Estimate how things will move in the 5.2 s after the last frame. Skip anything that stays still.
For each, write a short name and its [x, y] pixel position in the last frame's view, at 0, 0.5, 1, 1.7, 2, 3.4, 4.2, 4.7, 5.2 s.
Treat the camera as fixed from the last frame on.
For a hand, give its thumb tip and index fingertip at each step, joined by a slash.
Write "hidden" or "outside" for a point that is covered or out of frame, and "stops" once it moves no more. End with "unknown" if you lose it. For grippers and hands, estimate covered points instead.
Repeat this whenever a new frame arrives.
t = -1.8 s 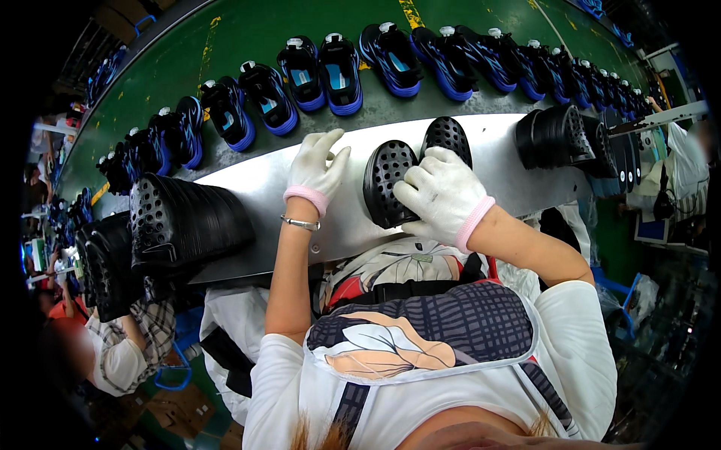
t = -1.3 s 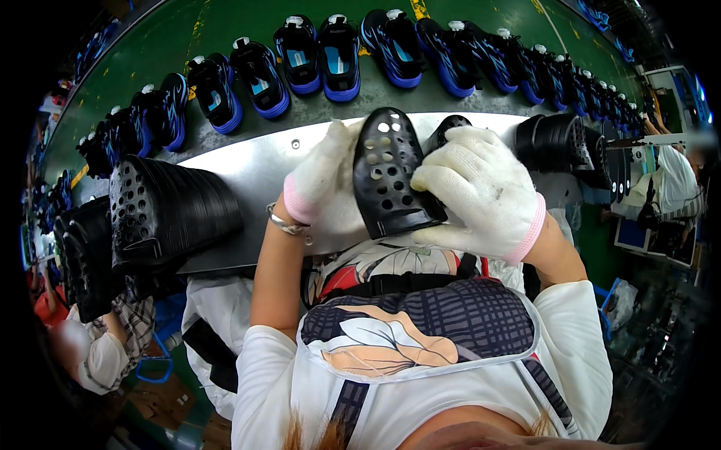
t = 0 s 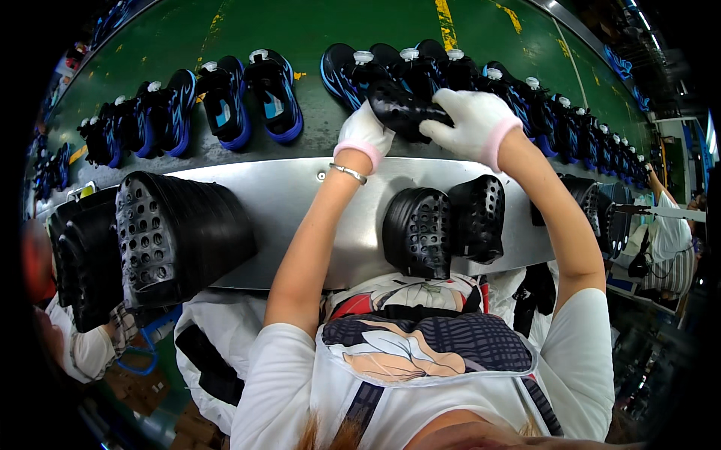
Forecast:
black perforated shoe insert: [403, 110] [366, 82] hidden hidden hidden hidden hidden hidden hidden
black perforated shoe insert: [484, 216] [484, 216] [484, 216] [484, 216] [484, 216] [432, 195] [398, 101] hidden hidden
black and blue sneaker: [350, 81] [345, 82] [340, 81] [335, 77] [325, 87] [304, 94] stops
black and blue sneaker: [390, 67] [390, 67] [390, 67] [390, 67] [390, 67] [390, 67] [366, 77] [359, 74] [355, 77]
left hand: [386, 116]/[378, 109] [383, 125]/[378, 114] [385, 128]/[373, 122] [381, 124]/[371, 112] [346, 118]/[334, 100] [412, 183]/[428, 155] [400, 140]/[388, 109] [398, 124]/[385, 118] [395, 125]/[379, 117]
right hand: [428, 125]/[452, 117] [383, 92]/[398, 82] [363, 89]/[363, 86] [361, 90]/[362, 81] [489, 150]/[486, 142] [460, 243]/[466, 195] [421, 109]/[444, 106] [370, 92]/[382, 90] [366, 87]/[370, 82]

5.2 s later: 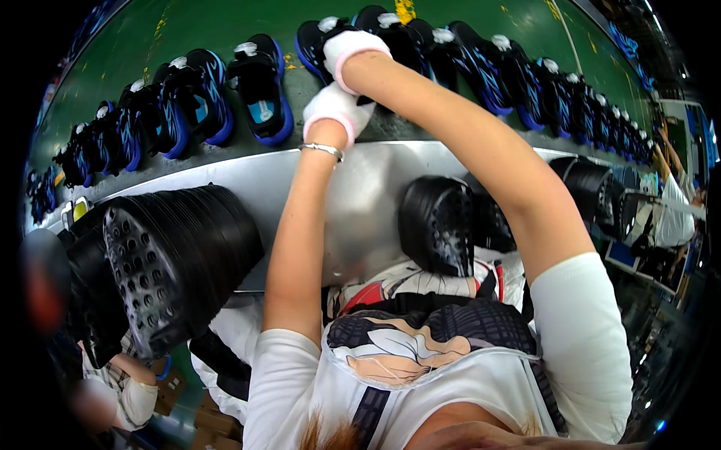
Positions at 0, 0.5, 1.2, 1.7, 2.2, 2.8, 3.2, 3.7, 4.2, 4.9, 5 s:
black perforated shoe insert: [451, 228] [417, 194] hidden hidden hidden hidden [316, 173] [308, 79] [273, 62] hidden hidden
black and blue sneaker: [321, 54] [318, 53] hidden hidden hidden hidden hidden [169, 129] stops
black and blue sneaker: [381, 29] [381, 29] hidden hidden hidden hidden hidden [244, 60] [242, 75] [243, 66] [242, 66]
left hand: [372, 103]/[354, 94] [341, 86]/[323, 67] [302, 94]/[283, 66] [562, 161]/[525, 115] [476, 82]/[455, 60] [472, 148]/[436, 93] [289, 159]/[288, 116] [289, 99]/[281, 83] [304, 101]/[297, 90] [309, 102]/[298, 102] [309, 104]/[297, 103]
right hand: [334, 65]/[339, 58] [431, 237]/[440, 208] [403, 270]/[412, 227] [485, 260]/[510, 212] [462, 213]/[466, 145] [397, 228]/[403, 182] [395, 222]/[404, 195] [325, 103]/[365, 81] [291, 61]/[300, 51] [284, 77]/[280, 67] [274, 77]/[273, 69]

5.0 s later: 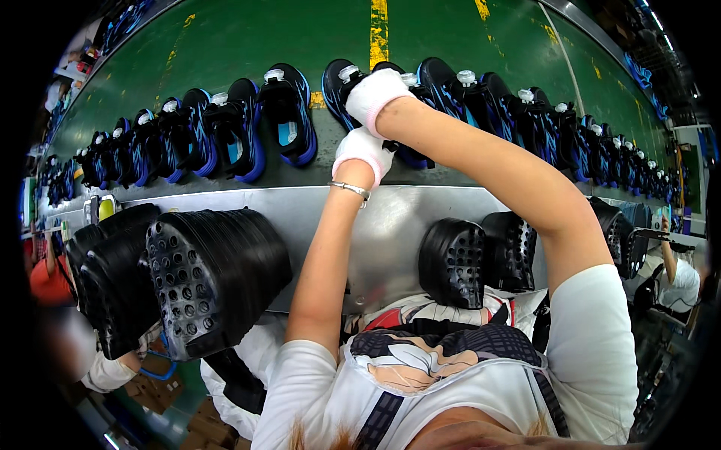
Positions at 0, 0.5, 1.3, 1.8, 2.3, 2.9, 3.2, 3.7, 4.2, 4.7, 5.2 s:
black perforated shoe insert: [519, 247] [519, 247] [518, 242] [510, 243] [539, 250] [500, 195] [469, 182] [458, 145] hidden hidden hidden
black and blue sneaker: [345, 94] [353, 96] [328, 115] [311, 126] stops
black and blue sneaker: [422, 146] [422, 146] [422, 146] [436, 129] [450, 134] [450, 134] [450, 134] [430, 115] [421, 110] [412, 109] [411, 109]
left hand: [392, 144]/[378, 142] [391, 137]/[379, 135] [366, 135]/[350, 113] [446, 163]/[437, 151] [520, 187]/[499, 168] [516, 209]/[511, 183] [478, 184]/[481, 170] [455, 170]/[451, 150] [455, 163]/[442, 155] [451, 169]/[436, 162] [444, 168]/[431, 161]
right hand: [370, 113]/[368, 106] [373, 112]/[372, 106] [517, 285]/[529, 259] [513, 280]/[528, 255] [549, 299]/[573, 274] [529, 255]/[540, 218] [502, 228]/[516, 210] [487, 159]/[504, 155] [433, 134]/[446, 133] [434, 130]/[433, 124] [431, 124]/[435, 123]

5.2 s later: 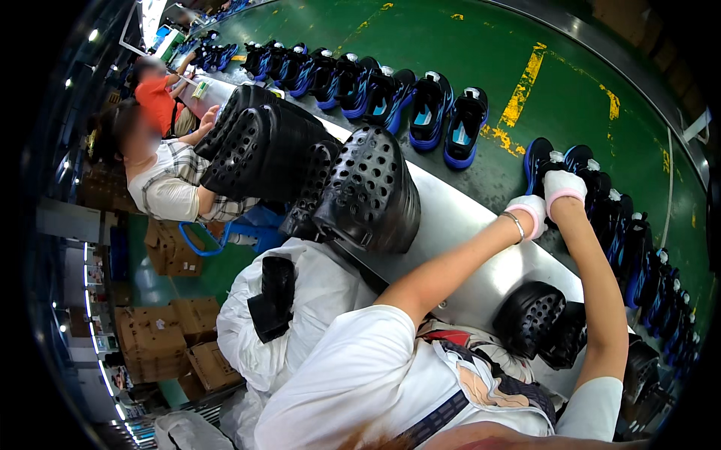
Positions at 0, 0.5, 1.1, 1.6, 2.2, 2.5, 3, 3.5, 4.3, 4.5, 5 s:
black perforated shoe insert: [537, 317] [537, 317] [541, 322] [527, 316] [538, 315] [544, 315] [532, 255] [579, 222] [558, 177] hidden hidden
black and blue sneaker: [542, 169] [525, 147] [504, 140] stops
black and blue sneaker: [594, 204] [594, 204] [594, 204] [594, 204] [594, 204] [594, 204] [594, 204] [556, 159] [539, 162] [536, 160] [529, 155]
left hand: [544, 228]/[536, 219] [531, 188]/[523, 175] [518, 225]/[522, 205] [530, 277]/[532, 259] [518, 272]/[523, 260] [539, 259]/[549, 258] [535, 207]/[547, 217] [534, 195]/[544, 175] [553, 218]/[554, 206] [549, 217]/[546, 205] [549, 219]/[537, 206]
right hand: [551, 187]/[553, 189] [585, 268]/[586, 263] [526, 349]/[547, 332] [524, 342]/[539, 329] [515, 342]/[534, 330] [526, 361]/[551, 347] [531, 298]/[547, 279] [578, 252]/[586, 253] [574, 195]/[581, 190] [552, 192]/[553, 183] [549, 184]/[548, 176]

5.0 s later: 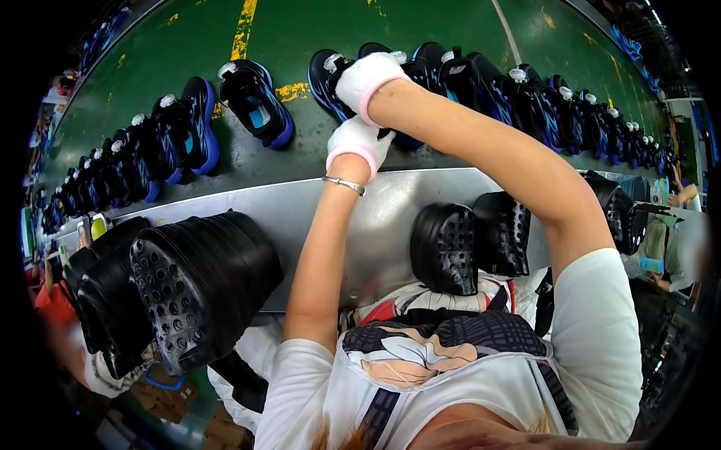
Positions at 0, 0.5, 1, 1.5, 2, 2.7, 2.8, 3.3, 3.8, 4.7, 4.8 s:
black perforated shoe insert: [510, 233] [510, 233] [520, 226] [511, 212] [467, 216] [430, 175] [433, 158] [401, 97] hidden hidden hidden
black perforated shoe insert: [455, 247] [455, 247] [455, 247] [455, 247] [455, 247] [455, 247] [455, 247] [455, 247] [455, 247] [455, 247] [485, 234]
black and blue sneaker: [333, 85] [331, 78] [337, 89] [316, 97] stops
black and blue sneaker: [416, 93] [416, 93] [416, 93] [416, 93] [416, 93] [416, 93] [416, 93] [369, 77] [355, 78] [382, 95] [376, 95]
left hand: [393, 132]/[374, 127] [386, 123]/[368, 121] [367, 135]/[359, 108] [413, 181]/[412, 162] [433, 197]/[472, 181] [426, 174]/[421, 155] [420, 164]/[410, 141] [400, 126]/[395, 110] [395, 127]/[378, 122] [396, 121]/[378, 92] [406, 136]/[392, 111]
right hand: [366, 101]/[362, 93] [371, 107]/[375, 99] [515, 264]/[522, 240] [495, 262]/[507, 238] [489, 292]/[508, 269] [467, 212]/[480, 194] [468, 192]/[482, 176] [422, 89]/[436, 83] [370, 101]/[367, 89] [504, 251]/[508, 227] [499, 275]/[511, 246]

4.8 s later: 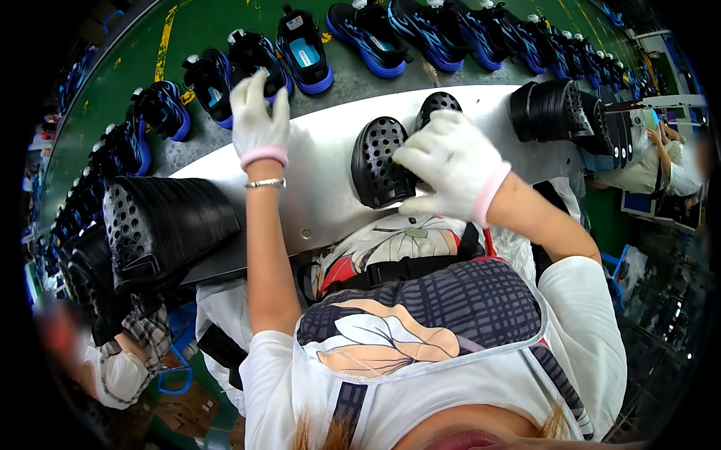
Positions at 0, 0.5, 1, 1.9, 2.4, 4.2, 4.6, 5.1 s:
black perforated shoe insert: [385, 160] [385, 156] [380, 154] [343, 66] [310, 46] hidden hidden hidden
black perforated shoe insert: [439, 109] [439, 109] [439, 109] [439, 109] [439, 109] [439, 109] [476, 128] [476, 113]
black and blue sneaker: [304, 51] [304, 51] [304, 51] [290, 47] [296, 52] [294, 58] stops
left hand: [284, 91]/[267, 74] [325, 122]/[318, 108] [328, 101]/[360, 100] [308, 79]/[301, 67] [342, 81]/[335, 73] [310, 87]/[295, 65] [348, 106]/[337, 86] [389, 105]/[388, 91]
right hand: [407, 199]/[411, 161] [408, 198]/[415, 174] [425, 195]/[431, 163] [367, 74]/[386, 65] [326, 43]/[341, 37] [500, 132]/[495, 120] [481, 163]/[489, 139] [500, 157]/[504, 129]

